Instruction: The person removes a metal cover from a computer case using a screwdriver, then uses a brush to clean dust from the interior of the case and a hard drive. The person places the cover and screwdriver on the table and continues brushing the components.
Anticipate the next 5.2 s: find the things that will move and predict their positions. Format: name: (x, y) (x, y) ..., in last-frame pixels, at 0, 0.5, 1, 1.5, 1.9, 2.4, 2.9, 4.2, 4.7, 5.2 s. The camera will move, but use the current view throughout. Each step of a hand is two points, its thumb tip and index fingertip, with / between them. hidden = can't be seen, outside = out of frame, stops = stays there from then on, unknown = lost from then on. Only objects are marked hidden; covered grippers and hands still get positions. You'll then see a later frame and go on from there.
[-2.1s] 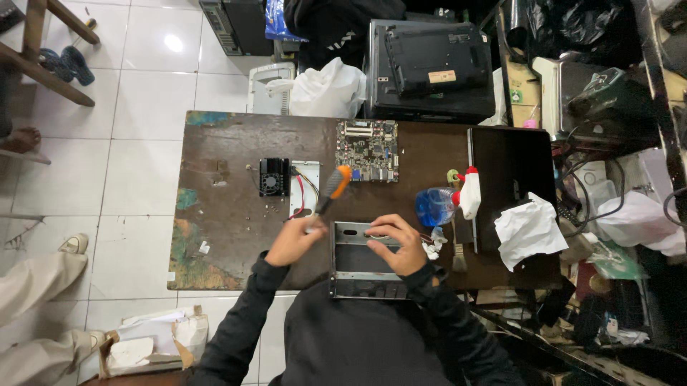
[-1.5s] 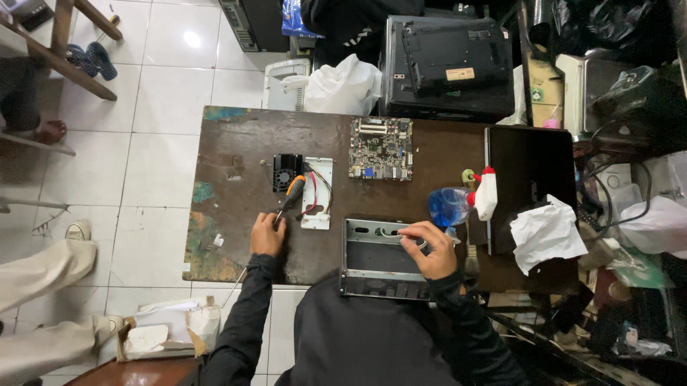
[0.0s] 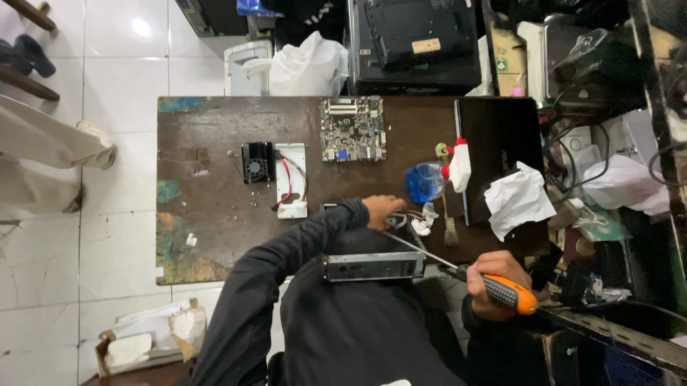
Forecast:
orange and black screwdriver: (483, 282) (463, 281) (449, 282) (442, 292) (441, 281) (442, 280) (445, 277) (451, 270) stops
left hand: (391, 234)/(410, 213) (349, 231)/(356, 242) (377, 234)/(384, 223) (380, 223)/(380, 203) (383, 221)/(383, 206) (382, 220)/(383, 205) (381, 221)/(383, 205) (383, 220)/(377, 207) (376, 225)/(373, 207) (375, 224)/(374, 206)
right hand: (472, 271)/(476, 282) (448, 268)/(455, 274) (435, 270)/(442, 275) (432, 279)/(437, 284) (432, 268)/(435, 275) (431, 268)/(434, 274) (430, 266)/(435, 272) (450, 291)/(469, 274) (442, 296)/(455, 273) (465, 299)/(448, 291)

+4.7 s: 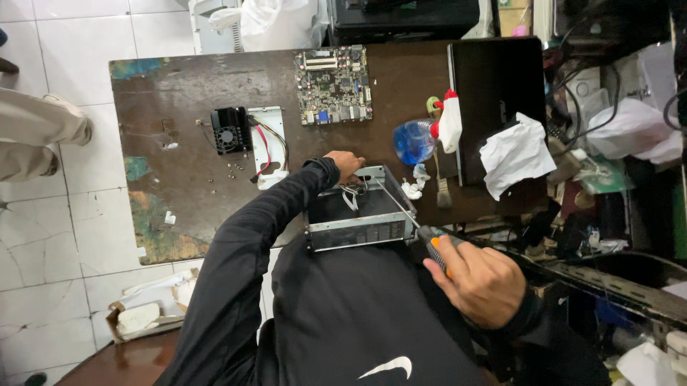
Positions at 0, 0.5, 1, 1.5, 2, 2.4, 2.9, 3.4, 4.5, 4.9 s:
orange and black screwdriver: (432, 242) (430, 241) (431, 235) (426, 236) (421, 239) (431, 232) (422, 235) (427, 231) (419, 236) (432, 226)
left hand: (364, 190)/(360, 171) (363, 189)/(361, 171) (362, 190)/(363, 167) (362, 191)/(362, 171) (365, 191)/(364, 170) (363, 190)/(366, 171) (362, 188)/(361, 172) (363, 189)/(361, 172) (399, 220)/(412, 216) (404, 207)/(405, 209)
right hand: (426, 269)/(440, 244) (450, 271)/(432, 264) (430, 264)/(429, 232) (431, 261)/(436, 239) (416, 269)/(412, 255) (429, 262)/(420, 229) (436, 271)/(410, 277) (451, 259)/(410, 247) (428, 274)/(401, 272) (429, 254)/(433, 226)

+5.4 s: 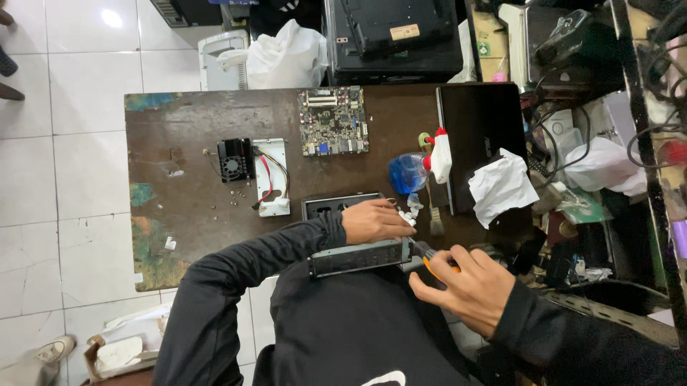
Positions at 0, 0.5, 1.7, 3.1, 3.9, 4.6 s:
orange and black screwdriver: (423, 251) (427, 255) (416, 263) (427, 251) (429, 247) (428, 261)
blue spray bottle with white and red nozzle: (415, 169) (415, 169) (416, 127) (421, 113) stops
left hand: (402, 247)/(415, 237) (408, 243)/(410, 240) (400, 247)/(394, 243) (402, 238)/(399, 238) (403, 236)/(410, 234) (385, 230)/(395, 199)
right hand: (449, 279)/(416, 283) (424, 286)/(446, 259) (403, 146)/(435, 123) (419, 296)/(435, 232) (449, 276)/(431, 265) (446, 290)/(431, 280)

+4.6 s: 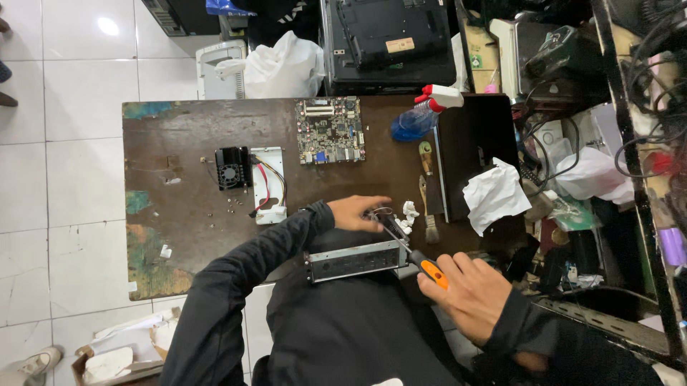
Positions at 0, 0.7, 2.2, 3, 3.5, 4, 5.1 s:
left hand: (382, 235)/(392, 204) (355, 238)/(367, 215) (352, 217)/(348, 209) (353, 210)/(352, 199) stops
right hand: (443, 294)/(429, 284) (435, 290)/(403, 294) (430, 312)/(429, 274) (426, 326)/(428, 271) (441, 303)/(420, 283) (443, 284)/(408, 279) (432, 286)/(412, 266)

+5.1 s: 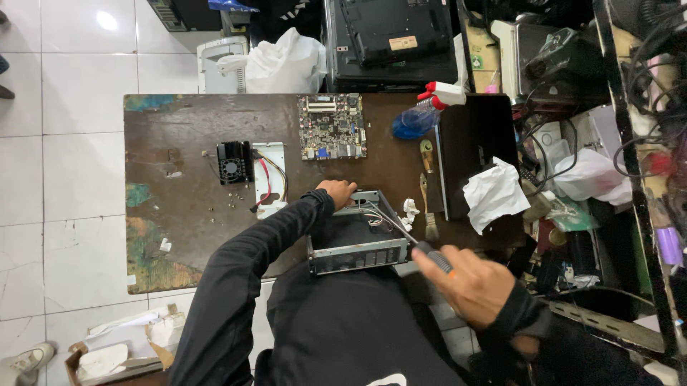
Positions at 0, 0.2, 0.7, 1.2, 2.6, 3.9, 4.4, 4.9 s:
orange and black screwdriver: (433, 255) (425, 261) (428, 266) (434, 267) (467, 278) (456, 261) (457, 249) (574, 273)
left hand: (355, 207)/(354, 196) (356, 207)/(353, 195) (363, 202)/(369, 195) (372, 209)/(379, 206) (378, 207)/(379, 207) (245, 169)/(242, 173) (236, 197)/(237, 198) (301, 227)/(304, 226)
right hand: (435, 279)/(416, 258) (451, 283)/(423, 275) (441, 285)/(426, 288) (449, 280)/(434, 283) (470, 305)/(470, 294) (459, 278)/(464, 266) (458, 266)/(469, 248) (625, 296)/(661, 278)

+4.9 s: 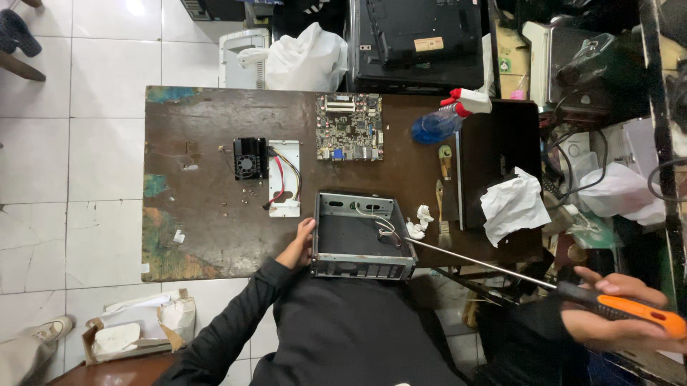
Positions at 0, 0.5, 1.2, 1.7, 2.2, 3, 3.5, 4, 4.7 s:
orange and black screwdriver: (601, 303) (516, 195) (449, 175) (432, 166) (411, 167) stops
open metal computer case: (362, 235) (361, 235) (361, 233) (360, 232) (362, 233) (361, 232) (378, 225) stops
left hand: (314, 227)/(317, 225) (324, 226)/(311, 214) (323, 226)/(312, 213) (323, 227)/(311, 213) (323, 226)/(311, 213) (325, 223)/(312, 214) (344, 209)/(318, 212) (343, 209)/(317, 214) (340, 228)/(321, 207)
right hand: (657, 335)/outside (516, 187)/(525, 174) (445, 169)/(459, 157) (424, 166)/(438, 153) (404, 170)/(413, 159) (404, 207)/(405, 200) (409, 204)/(400, 204) (411, 202)/(402, 202) (424, 205)/(417, 197)

